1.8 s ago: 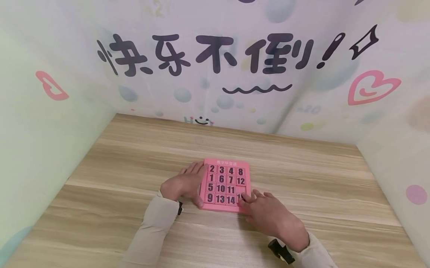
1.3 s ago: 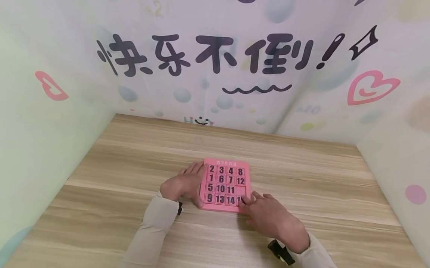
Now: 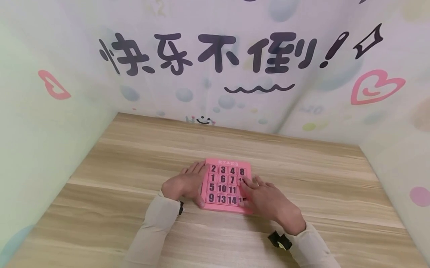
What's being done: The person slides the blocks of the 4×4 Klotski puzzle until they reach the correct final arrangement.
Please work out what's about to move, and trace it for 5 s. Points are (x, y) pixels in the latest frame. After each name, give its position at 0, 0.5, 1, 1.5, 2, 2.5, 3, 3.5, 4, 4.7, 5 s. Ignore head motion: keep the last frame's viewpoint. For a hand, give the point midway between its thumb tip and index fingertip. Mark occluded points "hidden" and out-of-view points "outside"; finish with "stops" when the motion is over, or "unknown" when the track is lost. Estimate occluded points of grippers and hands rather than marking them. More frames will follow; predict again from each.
pink number 12 tile: (242, 182) (242, 184) (242, 187) (242, 190) stops
right hand: (239, 192) (239, 195) (240, 199) (239, 200) (241, 201) (238, 183) (238, 180) (237, 182) (238, 186) stops

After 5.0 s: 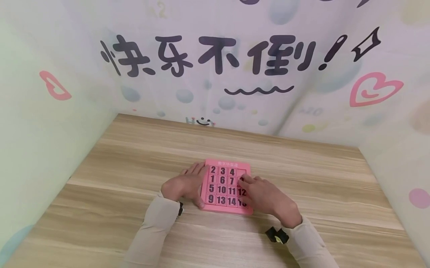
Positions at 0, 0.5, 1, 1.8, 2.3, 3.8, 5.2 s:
right hand: (237, 189) (234, 181) (238, 183) (229, 181) stops

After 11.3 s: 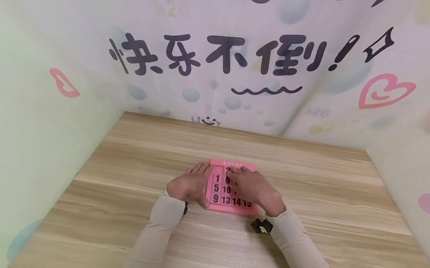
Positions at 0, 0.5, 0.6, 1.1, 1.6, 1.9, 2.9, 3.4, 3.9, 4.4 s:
pink number 1 tile: (217, 178) (218, 179) (218, 179) (218, 177) (219, 172) stops
right hand: (227, 178) (219, 185) (217, 186) (216, 186) (219, 180) (219, 179) (217, 195) (218, 198) (217, 196) (218, 193)

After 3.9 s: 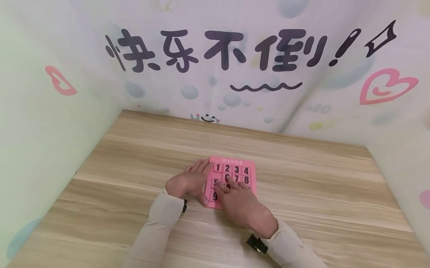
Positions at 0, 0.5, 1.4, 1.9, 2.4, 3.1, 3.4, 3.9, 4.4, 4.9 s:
pink number 9 tile: (215, 197) (215, 197) (215, 197) (215, 197) (215, 197) (216, 194) (216, 190) (216, 188) stops
right hand: (217, 194) (217, 191) (218, 188) (215, 196) (216, 212) (214, 209) (216, 204) (217, 199) (217, 198) (223, 209)

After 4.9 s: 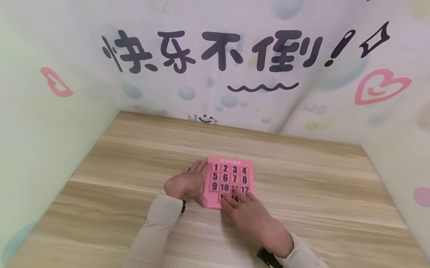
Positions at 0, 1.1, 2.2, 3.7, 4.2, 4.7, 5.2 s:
pink number 13 tile: (224, 198) (221, 197) (213, 197) stops
pink number 14 tile: (234, 199) (234, 199) hidden (231, 198) (225, 198) stops
right hand: (222, 209) (222, 210) (213, 210) (233, 213) (228, 213) stops

